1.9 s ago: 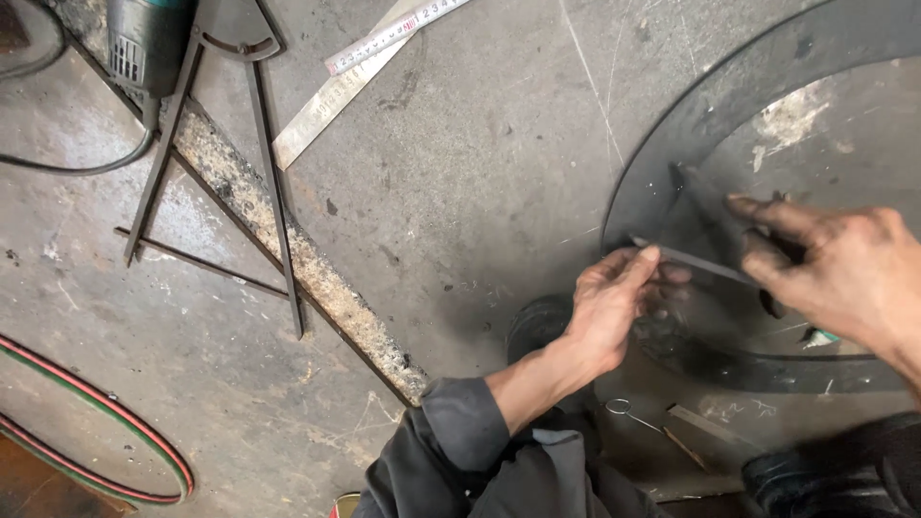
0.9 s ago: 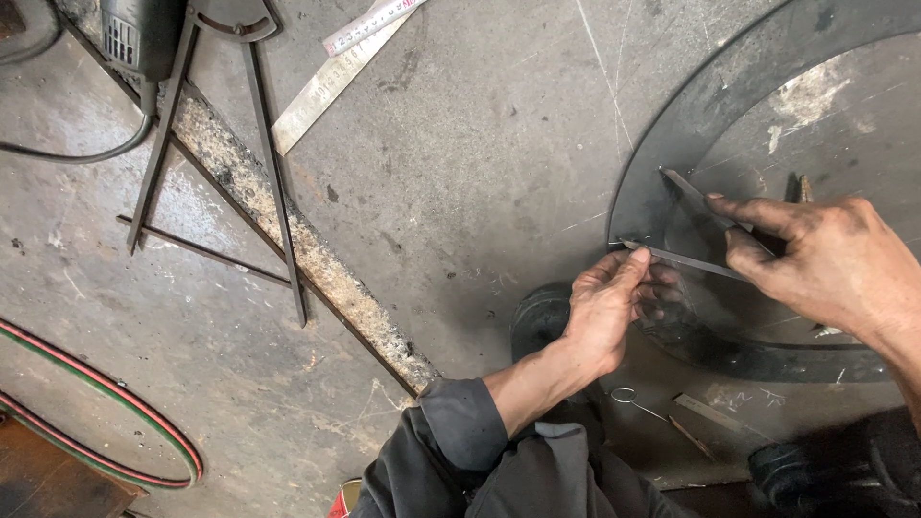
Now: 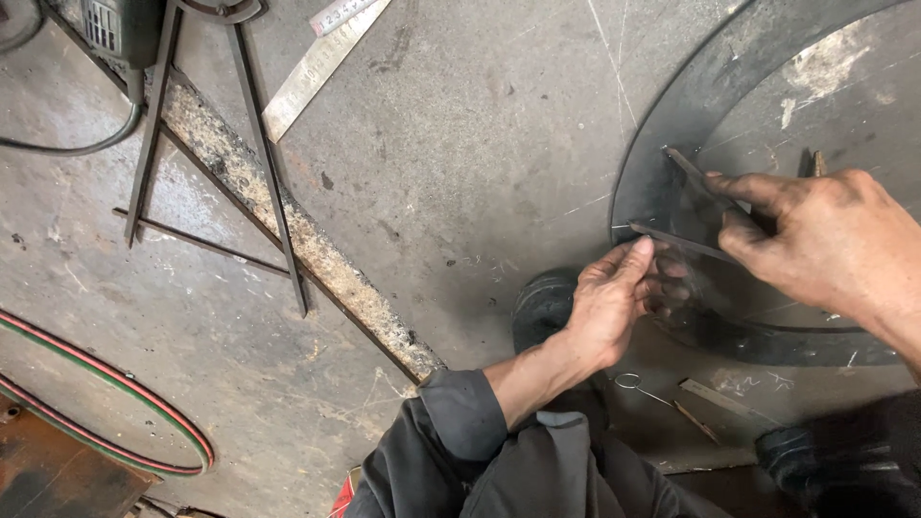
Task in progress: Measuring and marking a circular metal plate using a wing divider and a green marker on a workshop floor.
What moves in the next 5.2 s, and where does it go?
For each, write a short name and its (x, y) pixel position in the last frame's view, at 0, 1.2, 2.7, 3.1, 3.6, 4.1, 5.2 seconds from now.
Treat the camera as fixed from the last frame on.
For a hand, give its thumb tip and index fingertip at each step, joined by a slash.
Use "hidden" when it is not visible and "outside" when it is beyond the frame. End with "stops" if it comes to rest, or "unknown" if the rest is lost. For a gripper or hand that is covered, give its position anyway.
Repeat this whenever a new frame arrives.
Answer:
small metal wing divider: (722, 230) (716, 222) (749, 139) (756, 135) (708, 263) (671, 255) (813, 327)
left hand: (644, 244)/(667, 251) (664, 280)/(630, 264) (670, 196)/(630, 137) (673, 192)/(633, 127) (645, 238)/(659, 235) (638, 225)/(655, 224) (768, 327)/(796, 330)
right hand: (731, 235)/(733, 193) (724, 250)/(721, 193) (779, 153)/(780, 96) (781, 162)/(792, 86) (726, 281)/(759, 232) (695, 266)/(690, 261) (841, 315)/(860, 291)

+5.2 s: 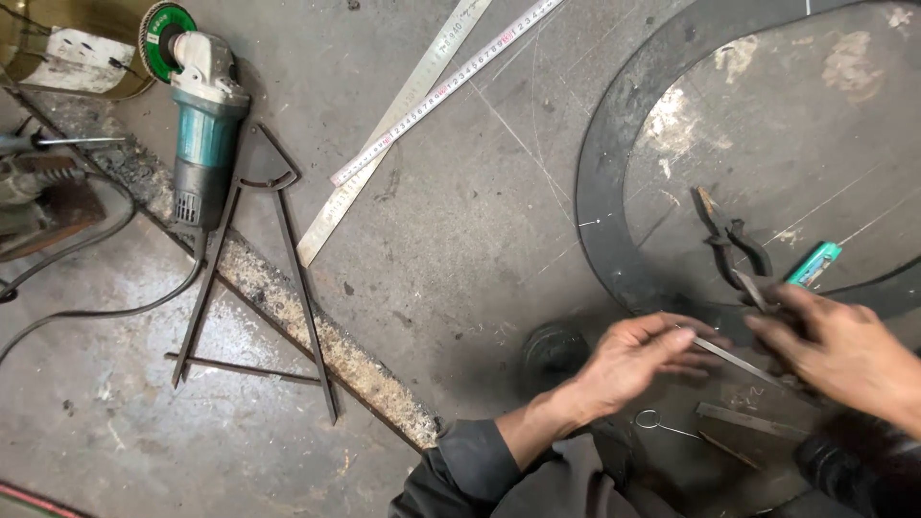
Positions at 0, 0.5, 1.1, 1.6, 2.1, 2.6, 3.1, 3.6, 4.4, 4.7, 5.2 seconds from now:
small metal wing divider: (748, 342) (519, 283) (459, 255) stops
dark oval metal ring plate: (777, 161) (777, 161) (777, 161) (864, 108) (762, 124) (755, 110) (739, 145) stops
green marker pen: (813, 266) (813, 266) (813, 266) (813, 266) (813, 266) (813, 238) outside (776, 261) (811, 247) (822, 235) outside
left hand: (680, 328)/(704, 328) (470, 260)/(484, 249) (581, 202)/(531, 176) (615, 221)/(551, 170) (616, 297)/(544, 248) (623, 316)/(612, 249) (642, 329)/(652, 282) (693, 306)/(685, 292) (668, 303)/(670, 320) (632, 279)/(633, 294) (568, 225)/(543, 193)

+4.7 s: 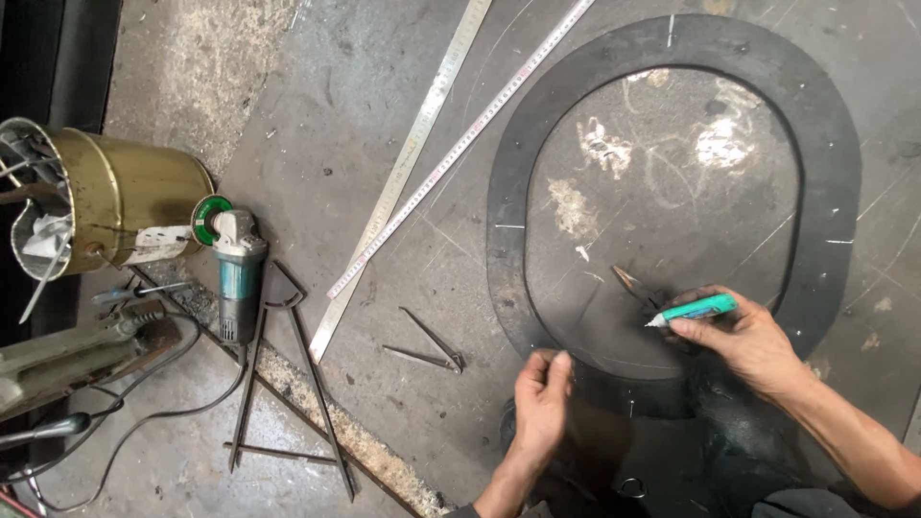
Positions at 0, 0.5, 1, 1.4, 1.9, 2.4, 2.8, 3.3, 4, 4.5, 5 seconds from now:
dark oval metal ring plate: (668, 219) (668, 219) (668, 219) (668, 219) (668, 219) (668, 219) (614, 225) (598, 260) (609, 245) (614, 238) (602, 238)
green marker pen: (695, 309) (757, 199) (727, 100) (718, 58) (740, 208) (667, 276) (808, 306) (755, 340) (787, 257) (787, 242) (782, 250)
left hand: (563, 357)/(568, 371) (480, 321)/(460, 296) (521, 262)/(466, 231) (518, 269)/(468, 239) (493, 244)/(455, 204) (465, 352)/(449, 328) (510, 324)/(455, 290) (504, 362)/(450, 328) (506, 297)/(447, 254) (447, 311)/(406, 294) (397, 360)/(389, 379)
right hand: (679, 324)/(677, 306) (726, 217)/(739, 201) (700, 122)/(720, 115) (698, 85)/(716, 82) (754, 216)/(746, 234) (656, 289)/(663, 275) (789, 307)/(814, 318) (721, 343)/(779, 339) (759, 264)/(774, 260) (768, 265)/(769, 252) (771, 270)/(769, 263)

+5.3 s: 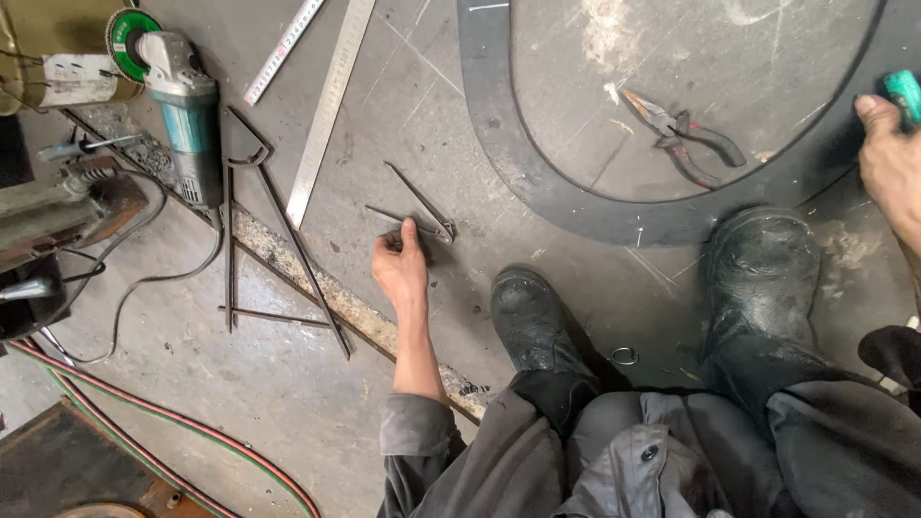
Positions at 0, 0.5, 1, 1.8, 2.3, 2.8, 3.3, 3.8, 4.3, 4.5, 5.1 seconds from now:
small metal wing divider: (422, 213) (422, 240) (626, 279) (672, 261) (675, 261) (677, 256) stops
left hand: (408, 219)/(404, 240) (409, 237)/(408, 248) (605, 271)/(595, 265) (655, 270)/(646, 262) (658, 270)/(650, 264) (660, 267)/(652, 262) (662, 264)/(655, 262) (662, 262)/(653, 260) stops
right hand: (872, 115)/(884, 120) (873, 101)/(888, 107) (746, 239)/(750, 229) (698, 260)/(695, 260) (700, 257)/(697, 262) (701, 254)/(699, 258) (706, 255)/(699, 257) (702, 248)/(702, 251) (702, 248)/(700, 253) (700, 251)/(701, 254) (702, 246)/(698, 248)

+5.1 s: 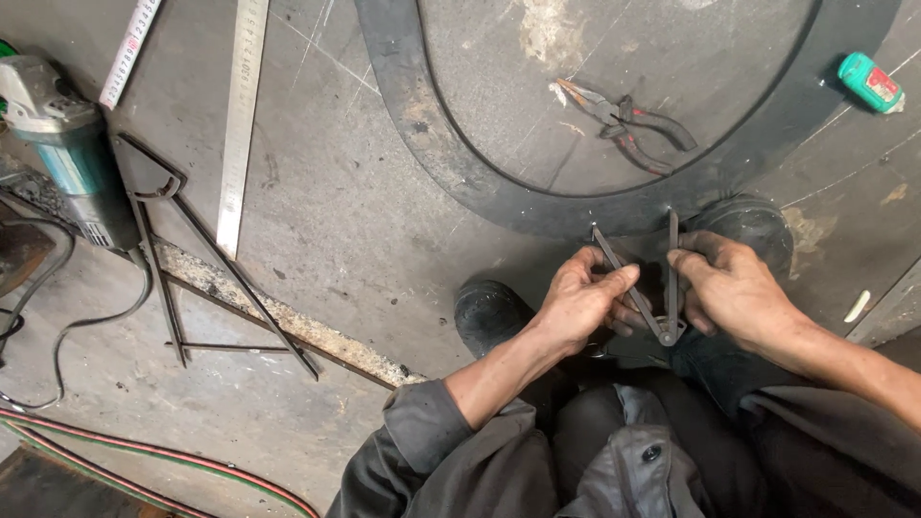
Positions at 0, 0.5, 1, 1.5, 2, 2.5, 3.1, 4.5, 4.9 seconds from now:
small metal wing divider: (653, 285) (652, 287) (653, 283) (651, 291) (649, 292) (643, 296) (630, 292) stops
green marker pen: (871, 83) (871, 83) (871, 83) (871, 83) (871, 83) (886, 89) (733, 216) (724, 221) (725, 220)
left hand: (633, 266)/(626, 265) (629, 267)/(624, 266) (630, 267)/(623, 267) (629, 268)/(625, 269) (630, 270)/(624, 271) (624, 274)/(620, 273) (614, 268)/(615, 265) stops
right hand: (674, 253)/(669, 249) (670, 254)/(674, 254) (672, 245)/(665, 249) (669, 257)/(670, 259) (670, 260)/(663, 262) (869, 119)/(909, 96) (710, 220)/(718, 202) (699, 224)/(710, 211) (700, 221)/(707, 211)

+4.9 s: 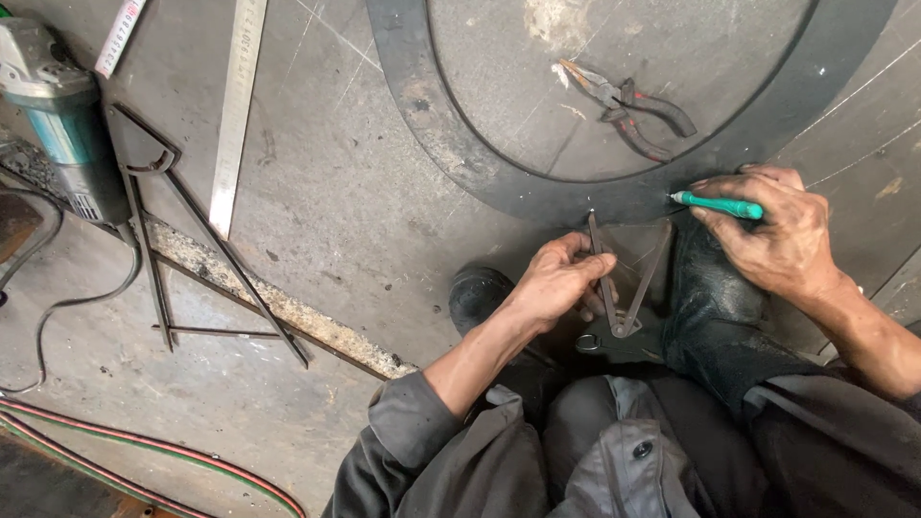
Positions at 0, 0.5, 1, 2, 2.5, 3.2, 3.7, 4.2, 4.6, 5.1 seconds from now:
small metal wing divider: (625, 282) (624, 281) (585, 275) (746, 238) (747, 238) (740, 231) (744, 229) (744, 226) (741, 229) (734, 248)
green marker pen: (721, 206) (719, 205) (915, 116) (915, 116) (915, 116) (915, 116) (915, 116) (915, 116) (915, 116) outside
left hand: (610, 255)/(609, 257) (608, 256)/(609, 259) (575, 253)/(570, 241) (693, 204)/(702, 214) (694, 205)/(704, 213) (690, 204)/(699, 214) (691, 202)/(700, 215) (690, 203)/(700, 215) (689, 201)/(699, 215) (681, 214)/(692, 222)
right hand: (696, 210)/(703, 199) (700, 213)/(707, 200) (889, 220)/(859, 237) (765, 243)/(767, 234) (762, 242)/(766, 239) (760, 237)/(762, 240) (768, 229)/(771, 232) (765, 224)/(766, 234) (768, 232)/(769, 238) (919, 108)/(911, 156)

